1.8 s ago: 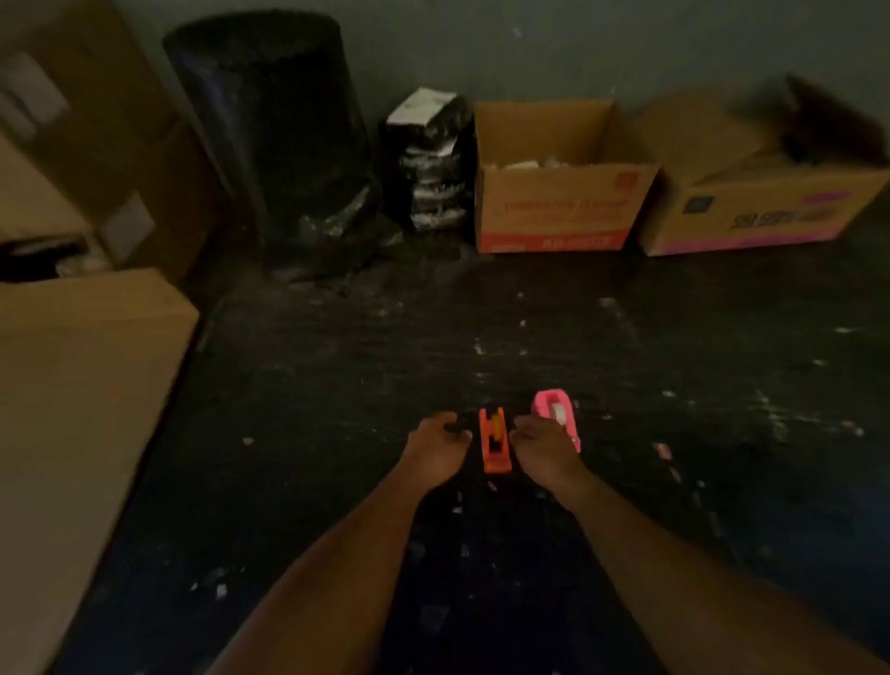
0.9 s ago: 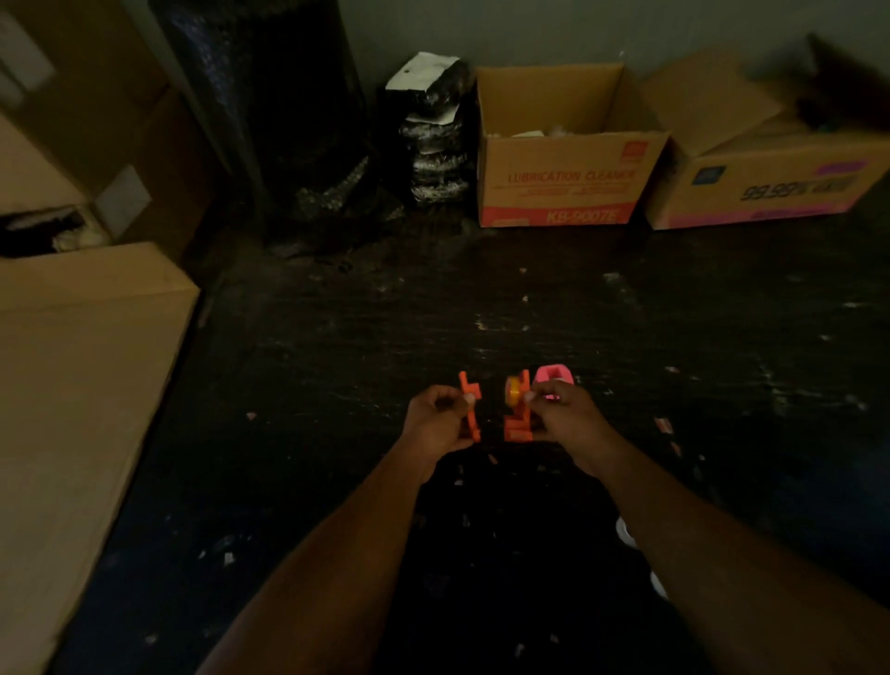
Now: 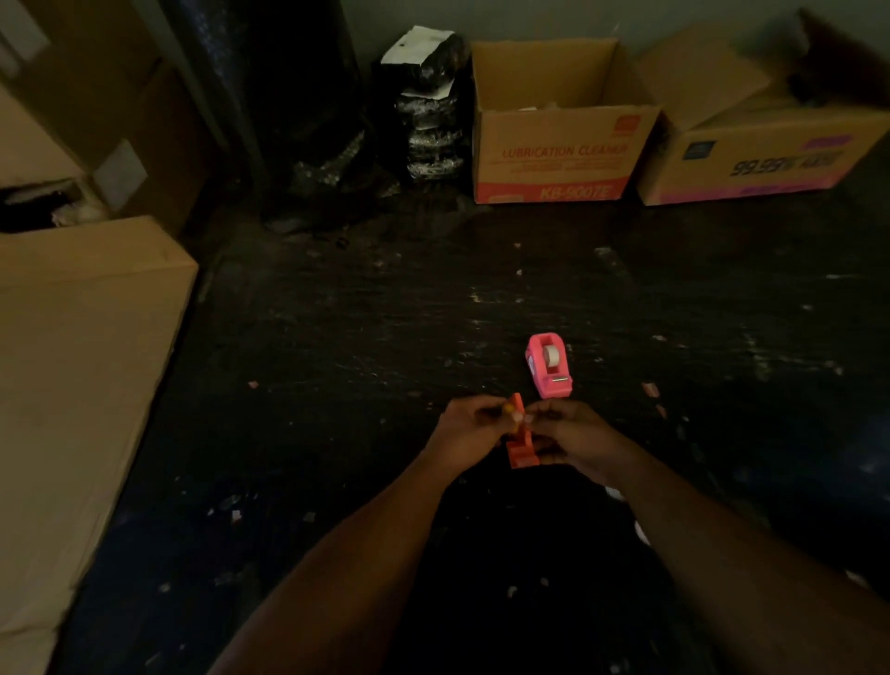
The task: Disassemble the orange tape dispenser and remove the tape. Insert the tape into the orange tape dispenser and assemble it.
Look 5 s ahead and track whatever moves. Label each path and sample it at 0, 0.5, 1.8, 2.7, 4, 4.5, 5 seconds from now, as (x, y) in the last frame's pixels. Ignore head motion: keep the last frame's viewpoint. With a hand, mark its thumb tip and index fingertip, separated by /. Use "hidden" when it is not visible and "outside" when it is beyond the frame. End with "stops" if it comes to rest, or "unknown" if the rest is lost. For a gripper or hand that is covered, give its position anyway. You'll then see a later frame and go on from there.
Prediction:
orange tape dispenser body half: (521, 434) (606, 495) (605, 420) (541, 382) (517, 369) stops
orange tape dispenser side cover: (452, 422) (452, 430) (452, 430) (452, 430) (488, 362) stops
yellowish tape roll: (510, 412) (537, 511) stops
clear tape roll with white core: (615, 491) (615, 491) (570, 401) (533, 362) (511, 350) stops
left hand: (520, 417)/(516, 407) (547, 536)/(545, 498) (589, 421)/(588, 409) (504, 352)/(490, 346) (491, 347)/(494, 348) stops
right hand: (522, 420)/(516, 418) (608, 479)/(608, 478) (604, 404)/(599, 403) (547, 362)/(539, 359) (522, 353)/(517, 351) stops

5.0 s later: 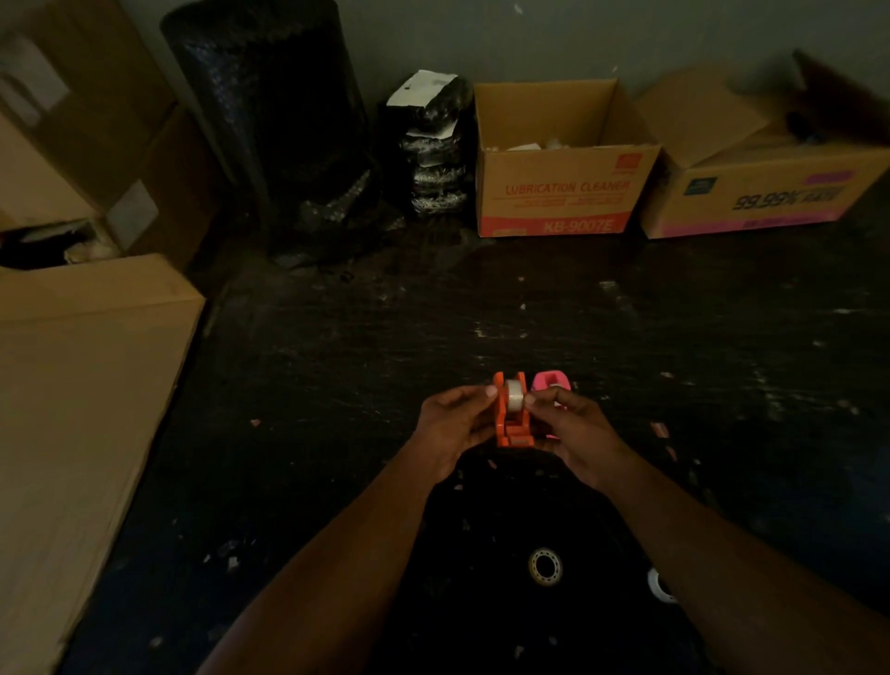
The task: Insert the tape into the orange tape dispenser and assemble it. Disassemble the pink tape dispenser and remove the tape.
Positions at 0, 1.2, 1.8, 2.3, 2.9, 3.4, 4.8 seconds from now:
orange tape dispenser body half: (521, 416) (504, 435) (503, 436) (506, 434) (510, 432) (511, 429) hidden
orange tape dispenser side cover: (501, 409) (487, 422) (486, 422) (490, 421) (493, 424) (492, 422) hidden
clear tape roll with white core: (513, 395) (495, 409) (496, 409) (497, 408) (500, 411) (501, 409) hidden
left hand: (496, 397)/(497, 393) (489, 404)/(493, 392) (482, 398)/(493, 391) (483, 406)/(485, 386) (485, 407)/(489, 385) (483, 415)/(482, 388) (535, 390)/(539, 382)
right hand: (525, 401)/(519, 400) (506, 428)/(495, 417) (501, 426)/(494, 406) (509, 419)/(502, 417) (512, 449)/(512, 454) (524, 418)/(515, 406) (561, 409)/(551, 383)

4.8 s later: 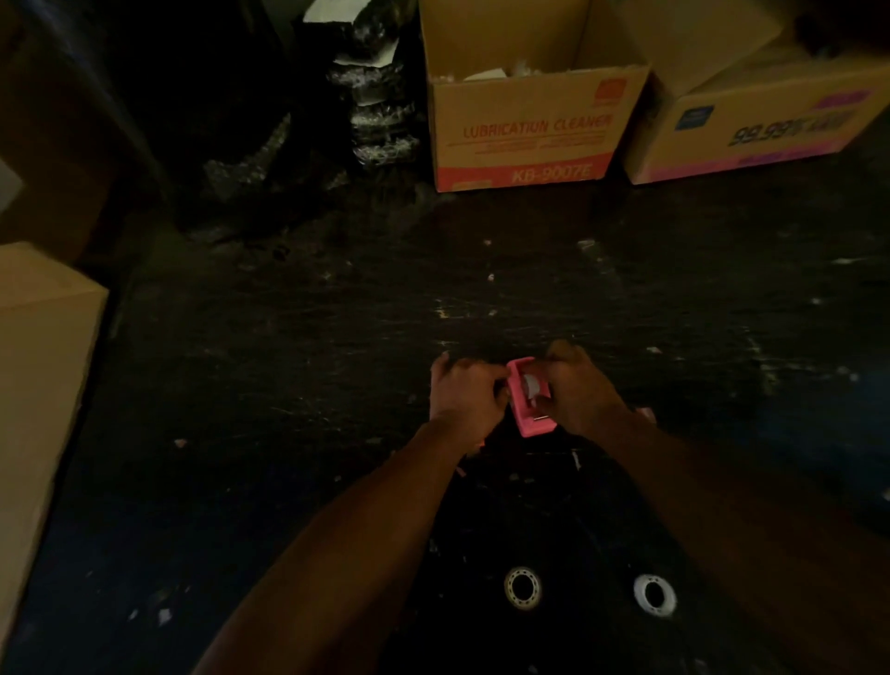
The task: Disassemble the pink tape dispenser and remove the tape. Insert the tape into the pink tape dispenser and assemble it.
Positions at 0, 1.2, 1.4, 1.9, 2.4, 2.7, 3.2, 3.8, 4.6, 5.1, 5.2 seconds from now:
clear tape roll with white core: (655, 596) hidden hidden (647, 591) (592, 470) (557, 413) (532, 375) (532, 380) (532, 380) (535, 388) (535, 388)
tape roll with printed white core: (533, 387) (591, 614) stops
small tape spindle: hidden (553, 550) (556, 572) (577, 561) (568, 457) (551, 412) (531, 377) hidden hidden hidden hidden
left hand: (505, 385)/(511, 373) (550, 557)/(547, 538) (548, 576)/(551, 561) (568, 565)/(572, 545) (570, 471)/(565, 445) (544, 424)/(549, 404) (518, 381)/(522, 372) (516, 385)/(532, 362) stops
right hand: (537, 403)/(525, 371) (589, 643)/(587, 599) (586, 645)/(593, 577) (638, 592)/(637, 564) (597, 469)/(587, 447) (564, 412)/(559, 398) (534, 377)/(531, 367) (534, 378)/(534, 369) (542, 401)/(536, 391) (554, 428)/(542, 419) (551, 429)/(540, 422)

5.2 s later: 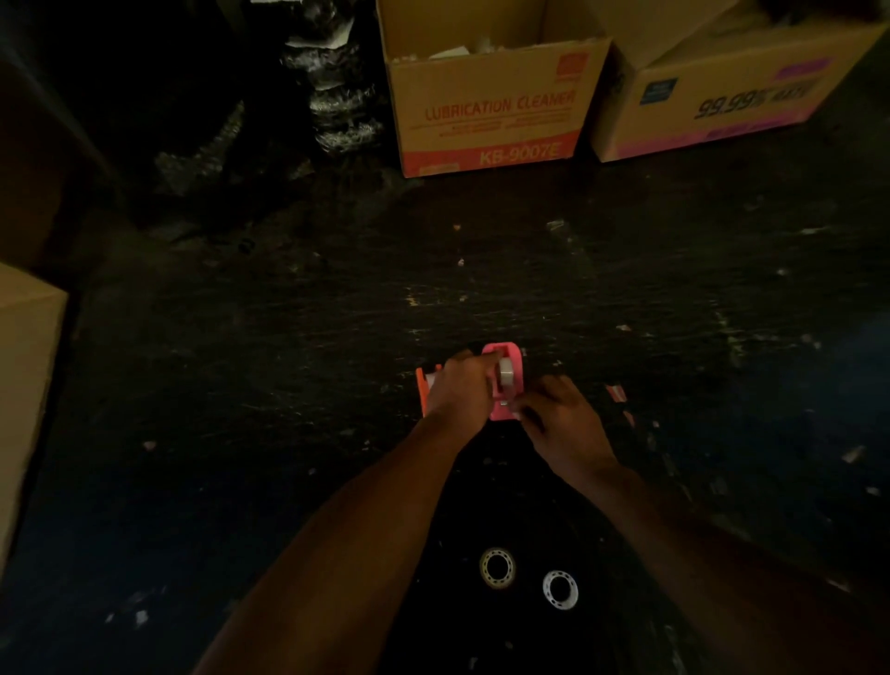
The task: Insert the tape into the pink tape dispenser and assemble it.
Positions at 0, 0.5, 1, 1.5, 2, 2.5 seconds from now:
orange tape dispenser body half: (438, 369) (438, 369) (438, 369) (444, 384) (450, 399) (452, 395)
left hand: (482, 375)/(499, 347) (482, 378)/(498, 347) (488, 399)/(490, 358) (472, 379)/(472, 349) (419, 396)/(420, 376) (417, 393)/(413, 376)
right hand: (521, 412)/(511, 406) (517, 425)/(511, 417) (535, 404)/(522, 393) (538, 388)/(536, 376) (523, 390)/(519, 373) (524, 384)/(527, 371)

